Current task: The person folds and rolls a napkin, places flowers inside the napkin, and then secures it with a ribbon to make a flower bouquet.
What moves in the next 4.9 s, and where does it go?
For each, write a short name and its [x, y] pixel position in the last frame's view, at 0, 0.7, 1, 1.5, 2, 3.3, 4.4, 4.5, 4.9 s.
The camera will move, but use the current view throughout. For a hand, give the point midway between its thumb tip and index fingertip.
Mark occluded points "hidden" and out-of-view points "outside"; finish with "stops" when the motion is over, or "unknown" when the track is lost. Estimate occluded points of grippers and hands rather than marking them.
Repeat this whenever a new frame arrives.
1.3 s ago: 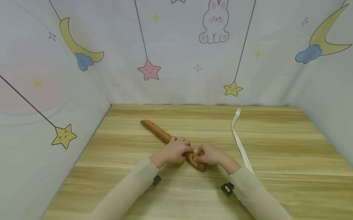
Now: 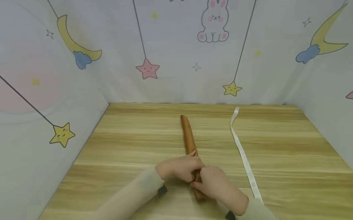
rolled brown napkin: [192, 152] [194, 151] [195, 151] [195, 155] [200, 158] [200, 158] [201, 161] stops
left hand: [194, 174] [196, 174] [196, 174] [196, 172] [198, 176] [199, 171] [207, 162] [208, 162] [216, 158]
right hand: [194, 183] [200, 185] [198, 184] [196, 181] [196, 190] [200, 183] [242, 156] [242, 157] [244, 161]

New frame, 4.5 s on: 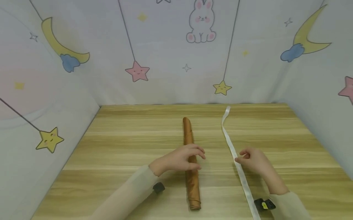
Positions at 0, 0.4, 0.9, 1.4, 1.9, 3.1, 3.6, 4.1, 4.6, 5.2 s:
white ribbon: [235, 156] [235, 156] [236, 159] [237, 160] [235, 162] [229, 166] [224, 160] [216, 155] [211, 146] [199, 133]
left hand: [199, 162] [207, 158] [217, 157] [224, 155] [228, 156] [220, 163] [213, 156] [200, 147] [186, 140] [167, 130]
right hand: [233, 156] [234, 160] [234, 164] [235, 164] [232, 166] [228, 166] [226, 161] [224, 159] [228, 150] [226, 135]

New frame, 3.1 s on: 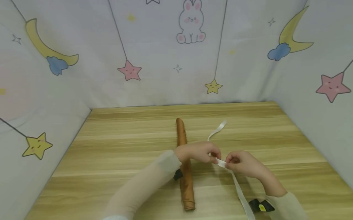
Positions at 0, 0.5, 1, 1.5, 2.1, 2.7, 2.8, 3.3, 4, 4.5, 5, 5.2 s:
white ribbon: [222, 164] [217, 158] [210, 153] [205, 144] [193, 131] [187, 121] [186, 120] [185, 116] [183, 112] [184, 118] [184, 120] [184, 122]
left hand: [214, 161] [206, 155] [194, 146] [179, 140] [160, 130] [149, 121] [148, 120] [145, 116] [148, 111] [149, 116] [150, 120] [148, 122]
right hand: [221, 164] [220, 159] [217, 157] [221, 148] [219, 133] [217, 122] [217, 121] [216, 115] [210, 113] [208, 119] [208, 123] [209, 124]

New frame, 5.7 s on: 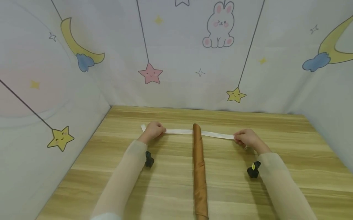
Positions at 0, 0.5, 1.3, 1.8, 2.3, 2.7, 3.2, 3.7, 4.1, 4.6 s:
white ribbon: [204, 133] [203, 136] [204, 139] [205, 144] [205, 149] [205, 152] [206, 156] stops
left hand: [162, 132] [161, 133] [160, 136] [160, 140] [159, 145] [157, 149] [157, 152] [158, 153] [159, 151] [163, 147]
right hand: [230, 137] [231, 138] [231, 141] [232, 145] [233, 150] [234, 153] [235, 156] [236, 159] [237, 158] [237, 152]

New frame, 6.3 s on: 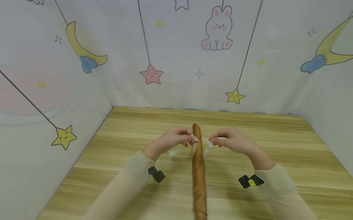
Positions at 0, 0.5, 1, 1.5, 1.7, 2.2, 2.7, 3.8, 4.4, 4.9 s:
white ribbon: [206, 151] [198, 147] [199, 145] [198, 145] [198, 145] [198, 142] [198, 141] [197, 139] stops
left hand: [191, 139] [197, 142] [198, 143] [197, 144] [197, 141] [195, 138] [194, 138] [190, 134] stops
right hand: [207, 140] [199, 141] [197, 140] [197, 138] [196, 139] [196, 140] [198, 142] [202, 141] [201, 143] [200, 146]

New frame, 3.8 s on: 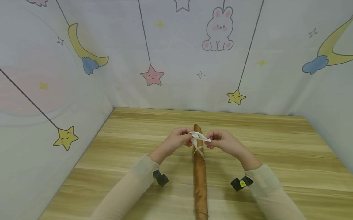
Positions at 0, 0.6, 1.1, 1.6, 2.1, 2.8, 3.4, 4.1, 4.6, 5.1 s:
right hand: [203, 141] [202, 143] [201, 147] [200, 145] [197, 140] [198, 140] [197, 143] [196, 146] [195, 148] [194, 149]

